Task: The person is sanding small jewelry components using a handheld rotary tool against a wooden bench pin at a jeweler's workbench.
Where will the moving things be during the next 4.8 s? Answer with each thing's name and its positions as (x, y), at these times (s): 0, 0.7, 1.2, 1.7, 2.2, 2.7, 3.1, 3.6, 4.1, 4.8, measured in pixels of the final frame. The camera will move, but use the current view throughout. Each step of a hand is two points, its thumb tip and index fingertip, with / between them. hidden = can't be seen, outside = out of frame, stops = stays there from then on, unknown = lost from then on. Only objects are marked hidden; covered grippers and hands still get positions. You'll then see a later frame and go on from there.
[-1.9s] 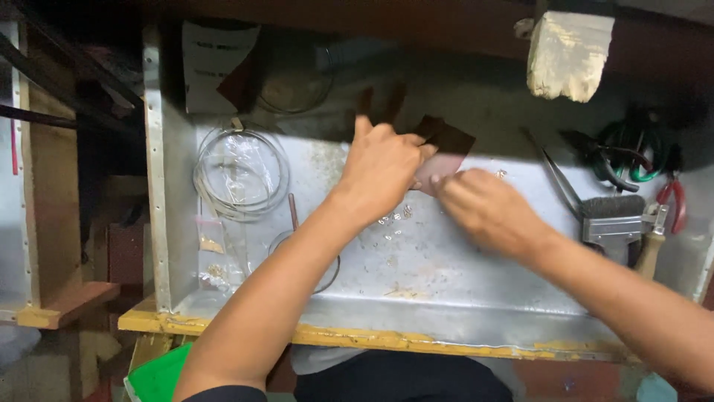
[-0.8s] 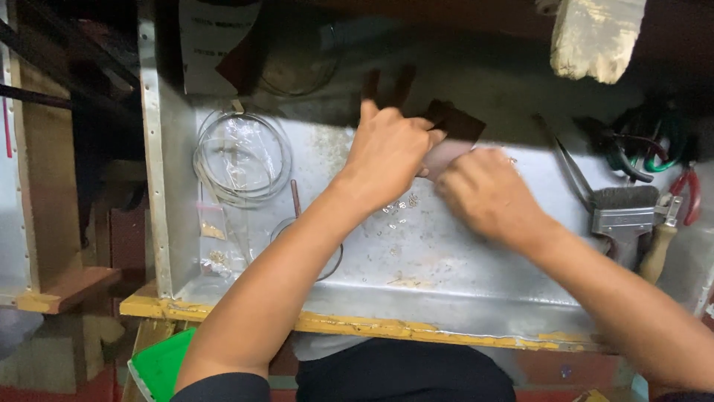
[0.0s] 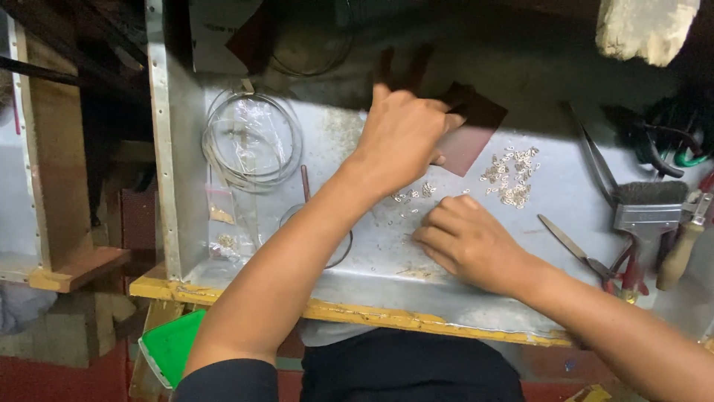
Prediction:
right hand: (414, 241)/(421, 239) (468, 155)/(478, 153) (471, 176)/(474, 166) (486, 161)/(486, 158) (467, 186)/(469, 184) (460, 189)/(463, 187) (505, 136)/(505, 137) (475, 151)/(478, 145) (488, 145)/(486, 145) (475, 154)/(473, 157)

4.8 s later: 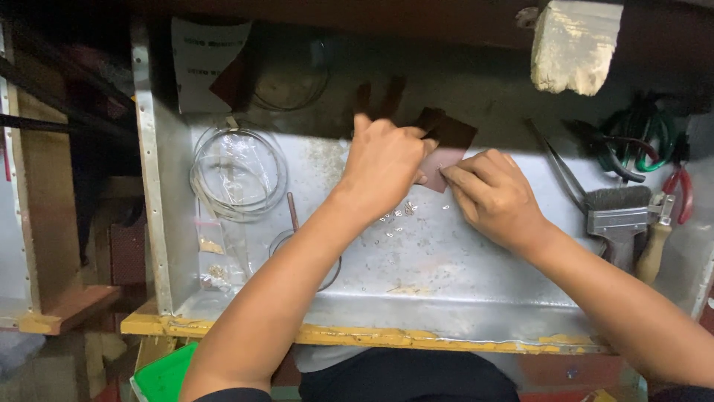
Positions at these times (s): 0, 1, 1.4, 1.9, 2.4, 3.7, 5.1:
right hand: (450, 174)/(448, 177) (446, 198)/(453, 204) (469, 162)/(474, 167) (454, 171)/(464, 180) (436, 206)/(436, 209) (444, 184)/(444, 178) (469, 164)/(471, 167)

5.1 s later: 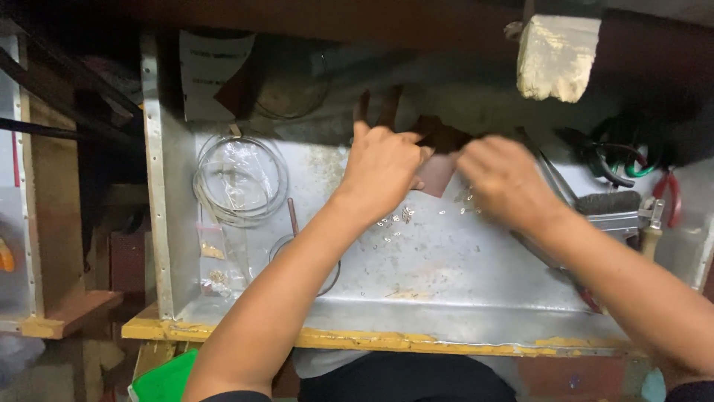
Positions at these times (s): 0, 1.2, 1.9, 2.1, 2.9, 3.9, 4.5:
left hand: (420, 183)/(420, 162) (416, 187)/(425, 159) (420, 186)/(428, 161) (417, 184)/(426, 158) (416, 186)/(425, 157) (421, 186)/(426, 159) (413, 192)/(426, 133)
right hand: (465, 170)/(467, 173) (461, 166)/(461, 173) (462, 152)/(460, 148) (455, 176)/(455, 174) (435, 209)/(440, 206) (465, 168)/(462, 179) (520, 248)/(516, 254)

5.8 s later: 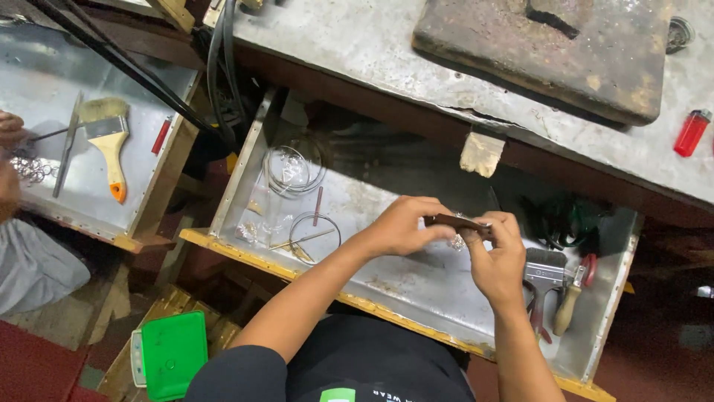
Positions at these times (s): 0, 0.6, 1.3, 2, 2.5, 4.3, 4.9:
reddish-brown sandpaper square: (455, 223) (452, 208) hidden hidden hidden hidden hidden
left hand: (454, 233)/(455, 224) (445, 216)/(449, 211) (368, 198)/(380, 185) (208, 196)/(217, 181) (185, 200)/(193, 185) unknown
right hand: (462, 226)/(469, 223) (445, 231)/(489, 187) (462, 187)/(490, 177) (289, 231)/(281, 232) (276, 216)/(268, 213) outside (651, 353)/(612, 348)

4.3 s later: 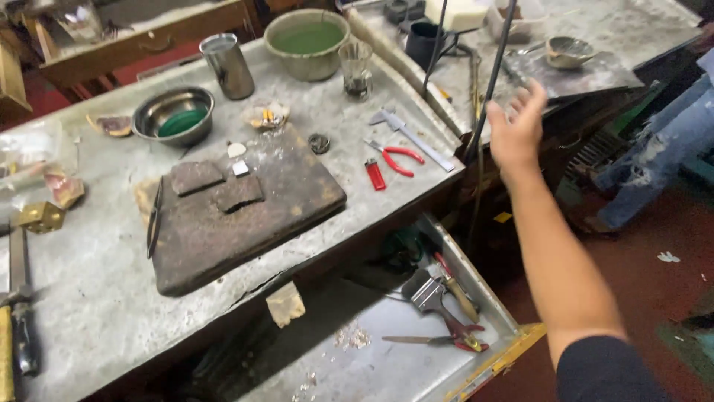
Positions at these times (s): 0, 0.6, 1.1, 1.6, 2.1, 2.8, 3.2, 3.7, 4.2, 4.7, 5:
silver rotary tool handpiece on black flex shaft: hidden (537, 291) (574, 399) (384, 322) (311, 317) (284, 321) (271, 311) (251, 310) (206, 315) (228, 320) (241, 334)
dark-handled paintbrush: (428, 295) (428, 295) (428, 295) (428, 295) (428, 295) (434, 293) (429, 336) stops
thin metal burr bit: hidden hidden hidden (322, 348) (263, 327) (241, 333) (220, 324) (189, 326) (138, 329) (169, 330) (203, 341)
right hand: (492, 110)/(517, 88) (528, 270)/(517, 287) (577, 337)/(583, 361) (450, 299)/(448, 290) (449, 330)/(444, 330) (457, 298)/(458, 288) (457, 347)/(454, 330) (425, 258)/(432, 258) (463, 262)/(459, 251) (462, 306)/(458, 297) (467, 315)/(481, 310)

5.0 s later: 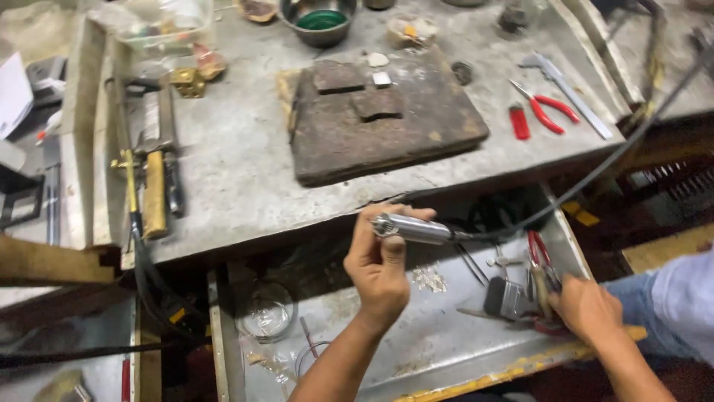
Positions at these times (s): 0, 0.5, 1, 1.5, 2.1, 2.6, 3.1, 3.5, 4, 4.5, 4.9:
silver rotary tool handpiece on black flex shaft: (414, 229) (426, 236) (437, 245) (433, 240) (428, 255) (437, 259) (437, 262) (435, 264) (436, 289) (454, 291) (451, 298)
chuck key with black handle: (554, 284) (498, 263) (487, 259) (484, 250) (465, 254) (483, 254) (472, 260) (477, 264) (472, 277) (484, 285) (491, 298)
thin metal burr bit: (375, 224) (403, 237) (422, 245) (425, 240) (420, 255) (427, 262) (426, 265) (425, 266) (404, 298) hidden hidden
left hand: (395, 236)/(407, 213) (431, 247)/(411, 229) (434, 251)/(437, 229) (436, 245)/(433, 223) (436, 262)/(426, 240) (439, 273)/(436, 246) (443, 269)/(432, 247) (441, 270)/(434, 250) (416, 296)/(404, 282) (278, 381)/(265, 375) (392, 286)/(390, 281)
right hand: (552, 297)/(568, 297) (491, 279)/(489, 247) (462, 274)/(461, 248) (476, 267)/(485, 263) (484, 290)/(450, 273) (479, 293)/(448, 270) (477, 292)/(450, 245) (495, 295)/(464, 291) (443, 308)/(469, 296) (453, 306)/(475, 300) (448, 315)/(476, 307)

